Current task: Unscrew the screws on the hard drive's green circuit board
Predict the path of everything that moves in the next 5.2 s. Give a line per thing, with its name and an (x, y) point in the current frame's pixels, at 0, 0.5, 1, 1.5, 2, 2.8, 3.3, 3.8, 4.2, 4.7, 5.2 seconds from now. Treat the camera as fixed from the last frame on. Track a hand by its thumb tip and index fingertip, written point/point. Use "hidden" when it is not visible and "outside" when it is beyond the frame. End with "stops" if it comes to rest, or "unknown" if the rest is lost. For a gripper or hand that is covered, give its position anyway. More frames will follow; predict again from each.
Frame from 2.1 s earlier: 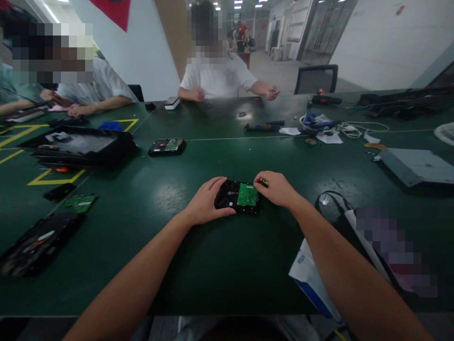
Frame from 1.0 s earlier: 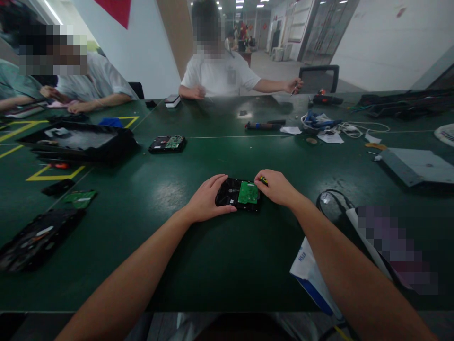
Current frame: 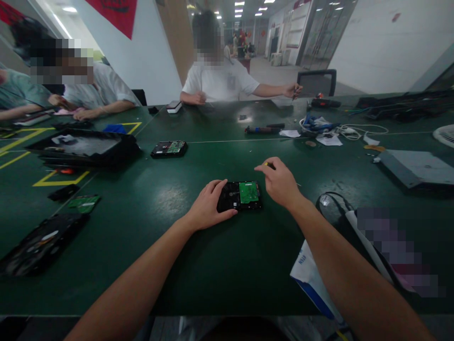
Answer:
black hard drive with green circuit board: (240, 196) (240, 195) (240, 195) (239, 196) (244, 198) (249, 197) stops
yellow and black screwdriver: (270, 167) (263, 173) (262, 173) (267, 168) (274, 160) (265, 161) (229, 148) (215, 141) (221, 172) (225, 178) (227, 177)
left hand: (236, 211)/(230, 179) (235, 210)/(230, 179) (235, 210)/(229, 179) (231, 210)/(229, 180) (242, 216)/(232, 185) (249, 186)/(245, 164) (235, 153)/(234, 146) (223, 142)/(221, 142) (231, 174)/(226, 177) (238, 177)/(235, 181) (240, 174)/(239, 178)
right hand: (267, 173)/(253, 167) (261, 180)/(253, 182) (262, 180)/(253, 182) (267, 170)/(259, 155) (271, 165)/(273, 147) (258, 167)/(272, 154) (262, 166)/(261, 161) (265, 167)/(265, 171) (262, 169)/(261, 171) (247, 177)/(247, 176) (248, 176)/(248, 181)

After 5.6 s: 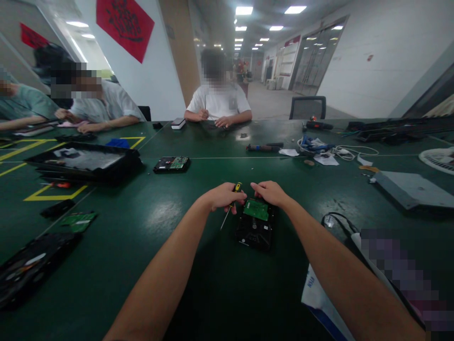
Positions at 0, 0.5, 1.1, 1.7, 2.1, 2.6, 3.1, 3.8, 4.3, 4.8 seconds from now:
yellow and black screwdriver: (233, 197) (233, 197) (234, 196) (234, 196) (234, 197) (229, 175) (237, 173) (240, 175) stops
left hand: (247, 196)/(247, 197) (247, 196)/(247, 198) (249, 196)/(248, 198) (249, 196)/(248, 197) (249, 196)/(248, 198) (239, 171)/(235, 172) (247, 172)/(244, 168) (250, 175)/(248, 171) (251, 176)/(249, 172) (252, 177)/(250, 174)
right hand: (250, 183)/(256, 196) (254, 195)/(254, 197) (255, 190)/(254, 198) (254, 198)/(254, 199) (254, 205)/(255, 200) stops

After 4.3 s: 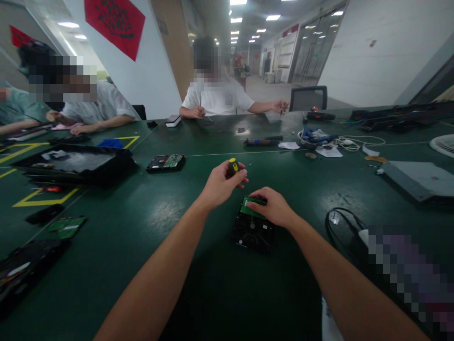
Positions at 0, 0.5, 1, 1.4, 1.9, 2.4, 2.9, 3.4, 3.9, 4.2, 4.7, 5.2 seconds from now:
yellow and black screwdriver: (235, 172) (236, 173) (235, 173) (235, 172) (235, 173) (237, 173) (238, 175) (240, 173) (242, 176) (242, 178) (241, 179) (240, 181)
left hand: (246, 172)/(245, 168) (248, 174)/(245, 170) (245, 172)/(243, 168) (246, 172)/(244, 168) (247, 173)/(244, 169) (248, 174)/(245, 170) (249, 178)/(250, 171) (246, 182)/(249, 158) (252, 167)/(250, 163) (246, 166)/(250, 168) (252, 167)/(253, 169) (247, 167)/(251, 172)

